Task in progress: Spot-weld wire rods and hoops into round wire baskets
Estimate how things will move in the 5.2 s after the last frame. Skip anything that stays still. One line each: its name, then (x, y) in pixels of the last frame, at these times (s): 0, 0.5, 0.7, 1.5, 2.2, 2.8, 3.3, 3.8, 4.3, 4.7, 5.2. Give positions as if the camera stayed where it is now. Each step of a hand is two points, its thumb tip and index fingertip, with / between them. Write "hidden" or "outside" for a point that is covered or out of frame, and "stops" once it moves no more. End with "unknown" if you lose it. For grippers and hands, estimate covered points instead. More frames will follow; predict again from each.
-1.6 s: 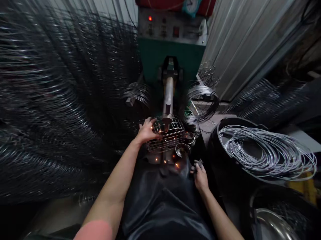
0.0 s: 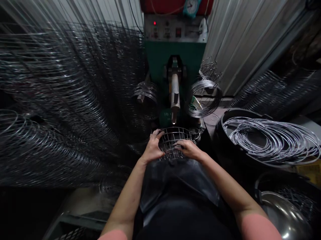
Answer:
round wire basket: (174, 143) (177, 137) (176, 134) (175, 128) (173, 123) (173, 125) (172, 125) (172, 125) (172, 141) (174, 140) (174, 140)
left hand: (167, 151)/(165, 132) (170, 145)/(167, 126) (170, 141)/(166, 123) (168, 133)/(165, 117) (168, 129)/(161, 116) (168, 129)/(163, 115) unknown
right hand: (175, 148)/(171, 146) (180, 144)/(174, 141) (179, 139)/(173, 136) (184, 141)/(184, 139) (192, 147)/(191, 145) (194, 147)/(193, 147) (194, 163)/(193, 164) (194, 164)/(193, 164) (182, 154)/(178, 155) (176, 142)/(174, 144) (177, 142)/(173, 142)

